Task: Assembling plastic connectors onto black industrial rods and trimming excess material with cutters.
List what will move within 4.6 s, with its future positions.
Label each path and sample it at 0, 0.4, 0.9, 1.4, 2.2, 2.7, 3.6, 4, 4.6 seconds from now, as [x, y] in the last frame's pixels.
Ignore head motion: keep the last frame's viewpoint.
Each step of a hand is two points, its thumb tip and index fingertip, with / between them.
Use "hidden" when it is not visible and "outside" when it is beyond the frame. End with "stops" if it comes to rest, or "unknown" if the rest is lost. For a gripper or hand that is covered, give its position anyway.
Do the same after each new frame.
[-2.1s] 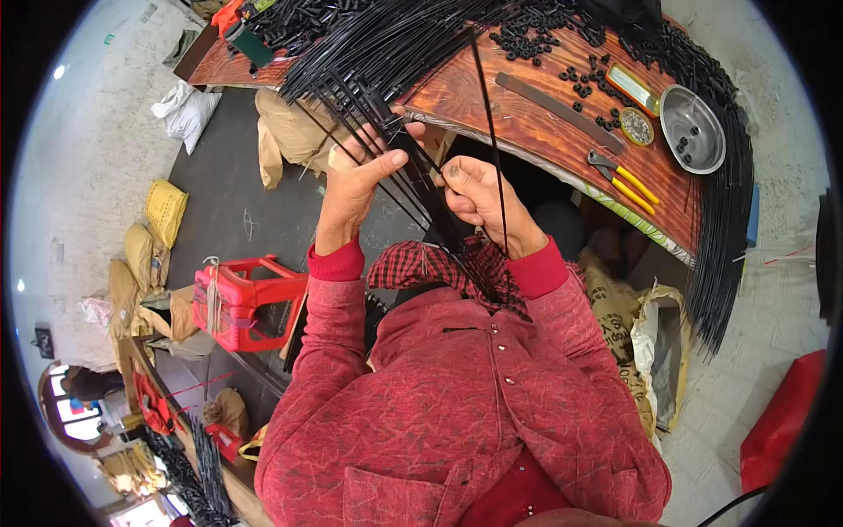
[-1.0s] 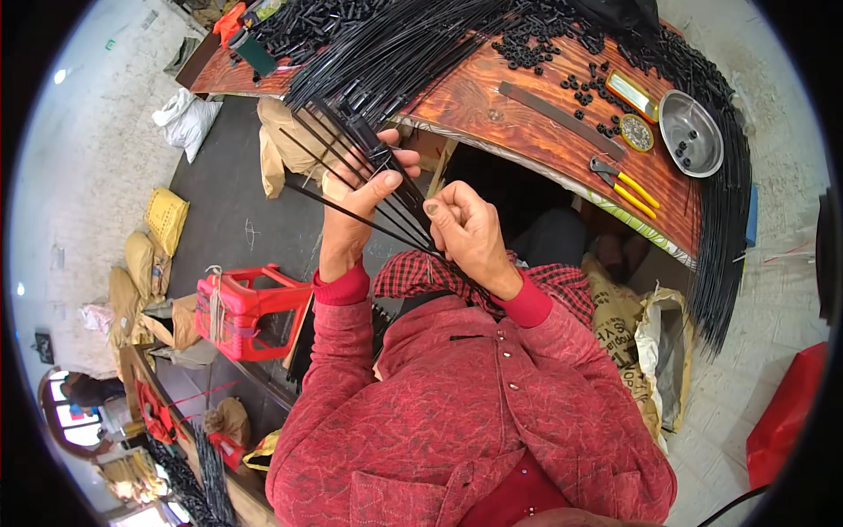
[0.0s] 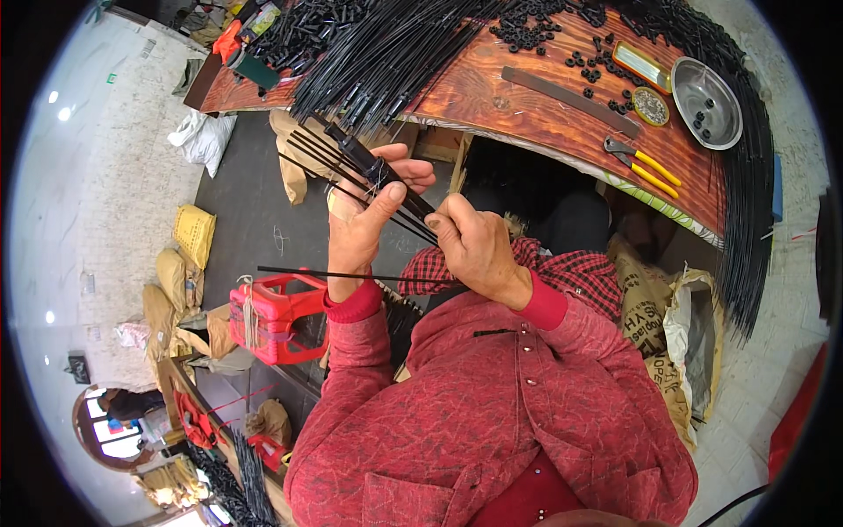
black umbrella rib assembly with plastic hub: [399, 198] [404, 192] [401, 191] [400, 198] [411, 199] [416, 195] [408, 185] [406, 189] [406, 198]
left hand: [403, 183]/[401, 146] [395, 180]/[395, 138] [391, 178]/[393, 142] [380, 185]/[387, 151] [395, 187]/[401, 155] [400, 181]/[405, 150] [416, 186]/[409, 150] [414, 189]/[406, 154] [404, 190]/[399, 159]
right hand: [434, 216]/[448, 222] [442, 203]/[451, 214] [443, 204]/[449, 215] [438, 206]/[426, 215] [453, 195]/[442, 217] [455, 197]/[441, 210] [452, 208]/[446, 213] [447, 212]/[446, 215] [437, 221]/[450, 218]

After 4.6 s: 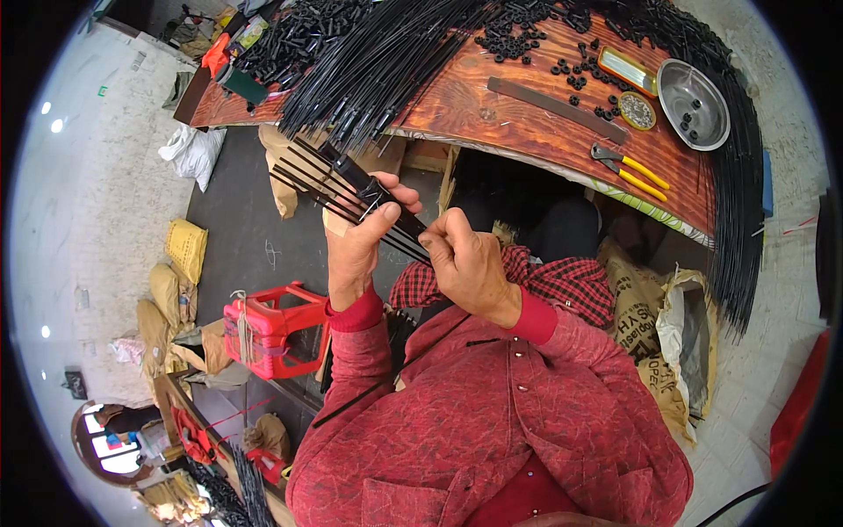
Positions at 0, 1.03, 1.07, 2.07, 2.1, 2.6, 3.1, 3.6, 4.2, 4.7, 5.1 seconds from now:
black umbrella rib assembly with plastic hub: [395, 215] [417, 215] [418, 214] [425, 222] [424, 221] [422, 226] [412, 228] [397, 227] [415, 226] [421, 220] [419, 213]
left hand: [393, 207]/[387, 176] [411, 194]/[405, 161] [411, 192]/[405, 159] [387, 166]/[383, 146] [388, 166]/[383, 145] [383, 173]/[378, 148] [371, 180]/[366, 153] [385, 210]/[377, 170] [416, 201]/[401, 148] [424, 196]/[401, 143] [418, 179]/[402, 137]
right hand: [426, 236]/[438, 233] [453, 221]/[472, 223] [454, 223]/[473, 225] [499, 275]/[481, 261] [497, 276]/[481, 262] [491, 279]/[479, 251] [499, 260]/[488, 244] [466, 276]/[472, 264] [451, 211]/[457, 203] [430, 201]/[425, 182] [450, 218]/[454, 208]

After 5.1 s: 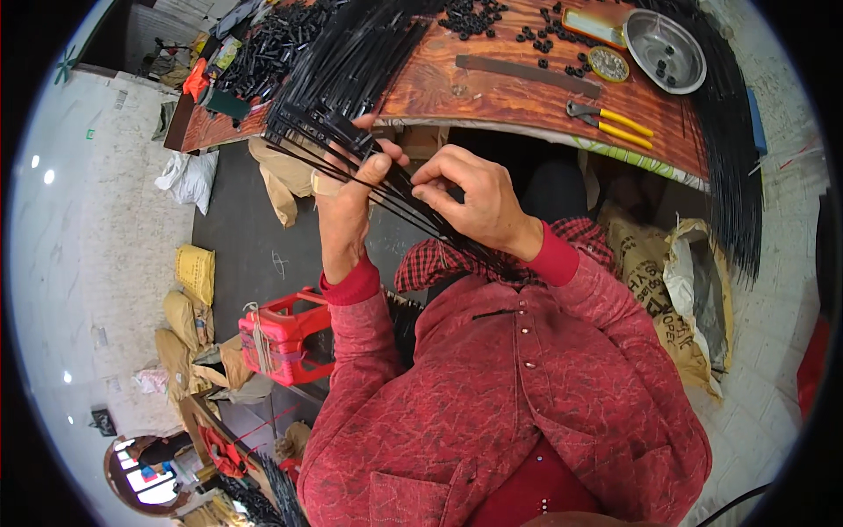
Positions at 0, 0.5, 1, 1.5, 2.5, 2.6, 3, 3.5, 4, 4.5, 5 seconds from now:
black umbrella rib assembly with plastic hub: [395, 188] [395, 192] [390, 199] [386, 215] [386, 258] [385, 261] [395, 260] [388, 260] [377, 261] [339, 252] [340, 238]
left hand: [388, 156]/[369, 120] [362, 155]/[347, 126] [355, 167]/[340, 136] [340, 184]/[325, 158] [347, 244]/[343, 232] [348, 247]/[344, 235] [364, 245]/[359, 237] [355, 243]/[356, 237] [350, 248]/[347, 237] [318, 243]/[310, 227] [317, 227]/[305, 200]
right hand: [426, 189]/[429, 178] [432, 203]/[441, 197] [438, 198]/[441, 186] [440, 206]/[442, 197] [348, 232]/[350, 230] [337, 234]/[343, 231] [316, 244]/[318, 238] [291, 245]/[297, 239] [325, 232]/[335, 223] [345, 246]/[346, 238] [344, 226]/[347, 218]

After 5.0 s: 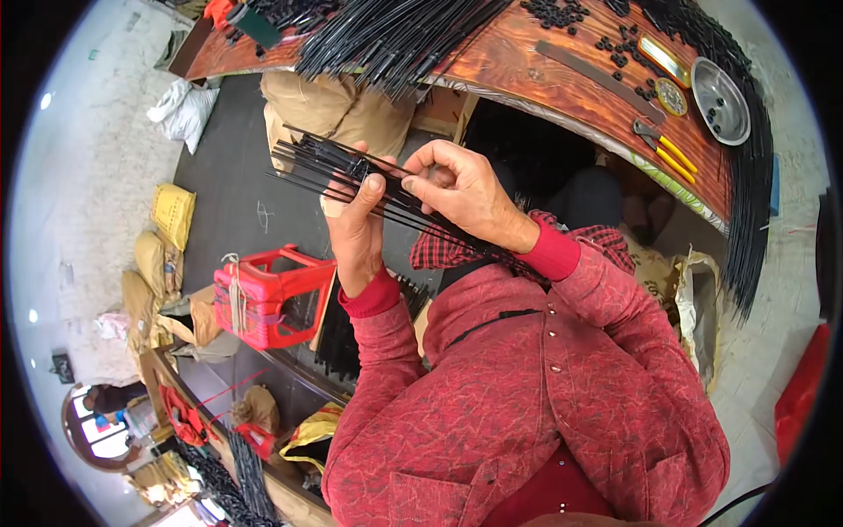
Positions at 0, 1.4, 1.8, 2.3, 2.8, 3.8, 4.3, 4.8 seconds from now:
black umbrella rib assembly with plastic hub: [399, 196] [438, 165] [437, 165] [440, 165] [442, 164] [450, 173] stops
left hand: [377, 178]/[360, 143] [409, 147]/[408, 120] [418, 148]/[408, 120] [415, 140]/[415, 118] [420, 139]/[414, 115] [424, 145]/[418, 118] [423, 154]/[418, 125] [419, 152]/[421, 125]
right hand: [409, 183]/[413, 175] [465, 160]/[475, 153] [460, 158]/[472, 153] [465, 154]/[464, 132] [467, 154]/[450, 123] [469, 158]/[465, 141] stops

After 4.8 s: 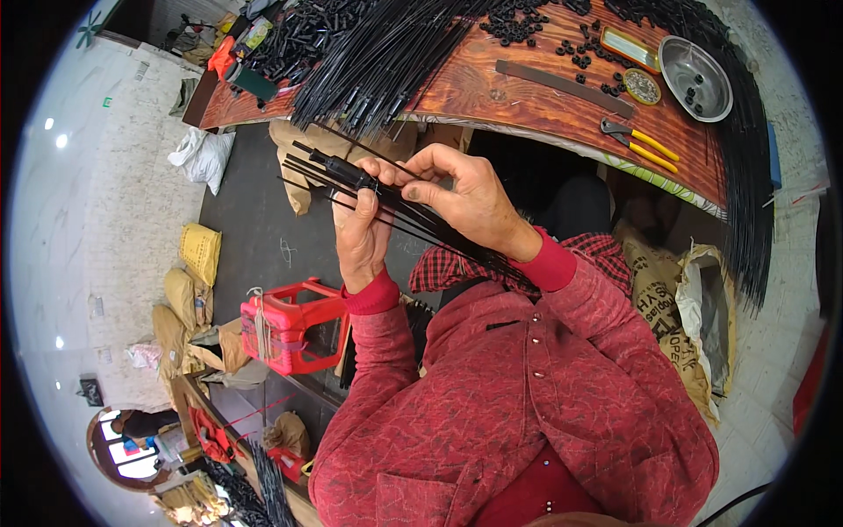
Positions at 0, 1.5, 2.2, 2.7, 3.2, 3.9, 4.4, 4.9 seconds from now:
black umbrella rib assembly with plastic hub: [399, 207] [404, 209] [388, 178] [389, 161] [423, 186] [428, 196] stops
left hand: [365, 193]/[371, 168] [370, 197]/[378, 170] [335, 144]/[335, 112] [329, 109]/[335, 84] [408, 166]/[403, 131] [408, 172]/[394, 138] [407, 180]/[403, 146] [415, 179]/[401, 144]
right hand: [409, 192]/[410, 174] [406, 193]/[415, 183] [373, 148]/[387, 132] [407, 158]/[417, 148] [434, 160]/[439, 154] [424, 163]/[424, 165] [430, 169]/[433, 181] [421, 168]/[438, 178]

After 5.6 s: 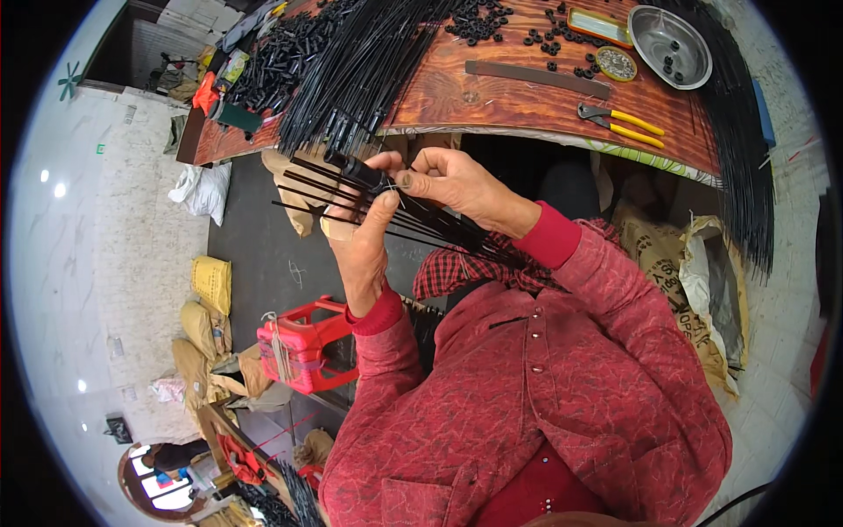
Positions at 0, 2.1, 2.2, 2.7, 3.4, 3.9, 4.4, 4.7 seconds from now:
black umbrella rib assembly with plastic hub: [415, 215] [421, 199] [420, 199] [431, 198] [440, 197] [450, 197] [441, 196] [453, 195]
yellow-handled cutters: [620, 124] [620, 124] [620, 124] [620, 124] [620, 124] [620, 124] [613, 125] [582, 141]
left hand: [397, 189]/[379, 155] [409, 167]/[408, 148] [409, 168]/[408, 149] [418, 165]/[415, 147] [429, 164]/[428, 148] [430, 169]/[426, 149] [438, 169]/[437, 146] [451, 167]/[452, 138]
right hand: [400, 179]/[416, 190] [432, 177]/[436, 169] [434, 177]/[438, 170] [432, 168]/[436, 158] [445, 149]/[449, 163] [489, 136]/[487, 137] [625, 142]/[633, 129] [585, 147]/[583, 165]

